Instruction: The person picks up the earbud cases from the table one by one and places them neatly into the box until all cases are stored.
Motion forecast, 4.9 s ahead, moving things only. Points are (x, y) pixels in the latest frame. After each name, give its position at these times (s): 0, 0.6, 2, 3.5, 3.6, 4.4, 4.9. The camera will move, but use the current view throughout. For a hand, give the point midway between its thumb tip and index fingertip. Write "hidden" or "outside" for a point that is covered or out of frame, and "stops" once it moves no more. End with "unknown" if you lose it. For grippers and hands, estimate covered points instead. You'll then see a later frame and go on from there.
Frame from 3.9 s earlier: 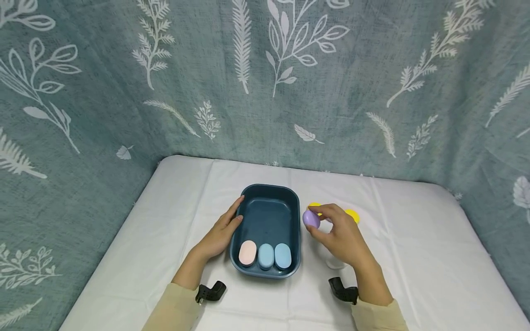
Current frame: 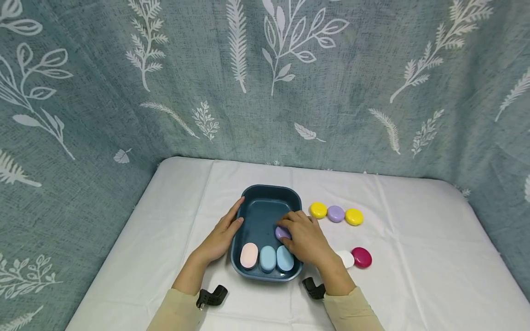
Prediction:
round yellow earbud case: (354, 217) (354, 217) hidden (352, 220) (352, 221) (350, 217) (340, 213)
right hand: (283, 228) (282, 226) (323, 206) (351, 219) (351, 220) (350, 215) (338, 207)

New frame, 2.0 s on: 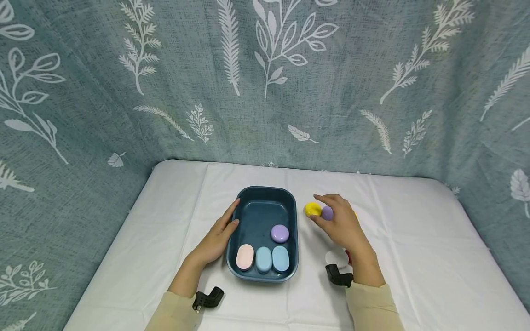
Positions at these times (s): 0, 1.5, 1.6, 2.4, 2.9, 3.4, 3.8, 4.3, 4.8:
round yellow earbud case: hidden (346, 219) (346, 220) (343, 217) (334, 212) (322, 209) (314, 208) (302, 209) (287, 213)
right hand: (317, 205) (345, 219) (345, 219) (343, 215) (332, 207) (323, 205) (316, 204) (303, 207) (289, 212)

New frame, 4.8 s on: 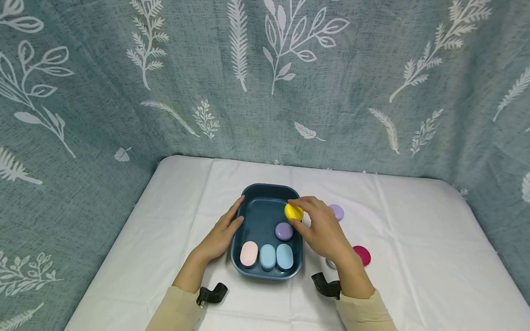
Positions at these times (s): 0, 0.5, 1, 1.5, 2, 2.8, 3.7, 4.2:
round yellow earbud case: (293, 211) (280, 217) (271, 222) (267, 227) (266, 229) (265, 232) (266, 233) (267, 236)
right hand: (294, 210) (282, 217) (273, 222) (270, 224) (268, 227) (268, 230) (275, 224) (282, 220)

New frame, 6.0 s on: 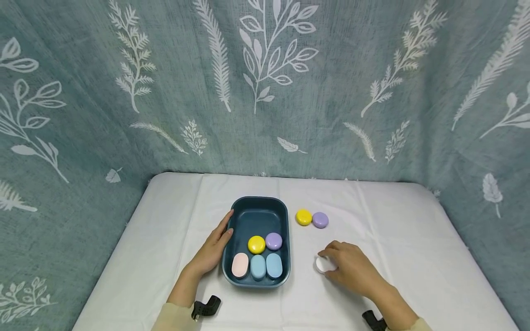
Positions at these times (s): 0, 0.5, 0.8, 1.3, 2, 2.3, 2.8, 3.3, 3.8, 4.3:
oval white earbud case: (324, 264) (321, 263) (317, 257) (308, 246) (297, 234) (287, 230) (269, 225) (256, 226) (245, 233) (240, 238)
right hand: (326, 261) (323, 259) (317, 254) (309, 245) (297, 233) (287, 228) (269, 225) (258, 226) (249, 233) (244, 236)

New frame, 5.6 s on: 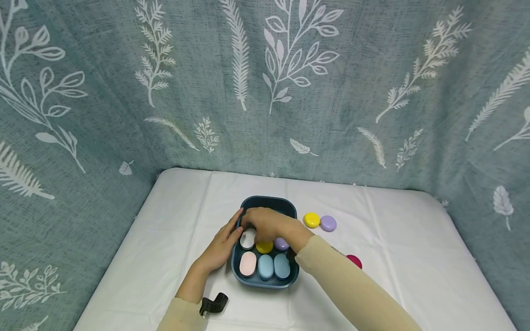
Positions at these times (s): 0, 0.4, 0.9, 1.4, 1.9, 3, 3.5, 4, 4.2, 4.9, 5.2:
round yellow earbud case: (311, 220) (311, 220) (311, 220) (311, 220) (311, 220) (312, 219) (312, 217) (310, 213) (308, 211) (292, 212) (287, 215)
right hand: (255, 232) (261, 223) (281, 212) (309, 211) (319, 217) (314, 217) (314, 215) (311, 211) (309, 210) (294, 212) (289, 213)

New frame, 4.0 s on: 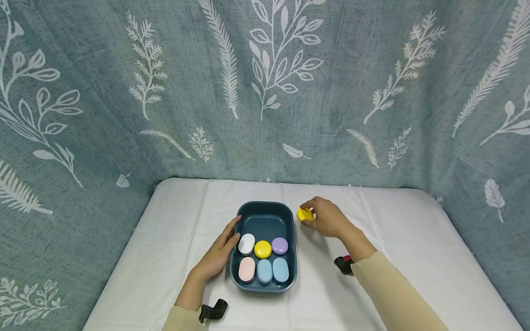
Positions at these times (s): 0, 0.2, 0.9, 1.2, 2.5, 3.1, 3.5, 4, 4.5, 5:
round yellow earbud case: (305, 215) (303, 214) (286, 215) (282, 218) (275, 225) stops
right hand: (306, 214) (304, 213) (289, 215) (284, 216) (278, 223) (277, 224) (279, 224) (279, 224) (281, 219) (290, 210)

